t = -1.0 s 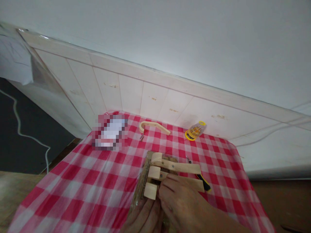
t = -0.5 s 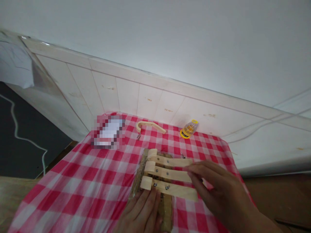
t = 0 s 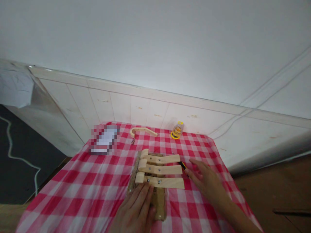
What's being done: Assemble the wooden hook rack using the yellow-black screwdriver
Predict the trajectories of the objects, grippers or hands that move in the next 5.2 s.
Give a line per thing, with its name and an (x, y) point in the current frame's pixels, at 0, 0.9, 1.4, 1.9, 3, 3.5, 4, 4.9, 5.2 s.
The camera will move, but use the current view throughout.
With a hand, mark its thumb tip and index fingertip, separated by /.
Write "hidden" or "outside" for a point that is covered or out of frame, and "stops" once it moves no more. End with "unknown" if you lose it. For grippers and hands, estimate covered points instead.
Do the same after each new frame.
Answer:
yellow-black screwdriver: (184, 166) hidden hidden (187, 169) (155, 179) (155, 178) stops

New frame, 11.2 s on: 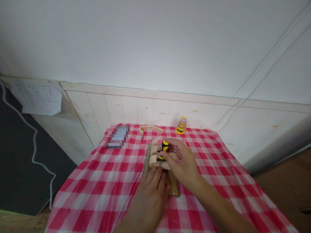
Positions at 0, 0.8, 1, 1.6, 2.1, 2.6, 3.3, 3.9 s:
left hand: (165, 183)/(167, 171) (166, 182)/(169, 170) (166, 183)/(168, 170) (165, 183)/(167, 171) (165, 182)/(168, 171) (166, 181)/(168, 171) (165, 183)/(170, 172) (111, 93)/(107, 95)

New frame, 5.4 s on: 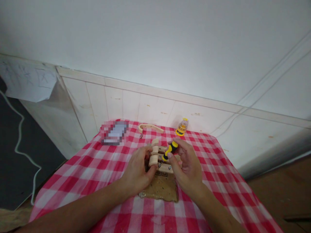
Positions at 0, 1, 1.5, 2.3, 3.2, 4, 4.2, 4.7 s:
left hand: (153, 163)/(152, 150) (152, 165)/(150, 161) stops

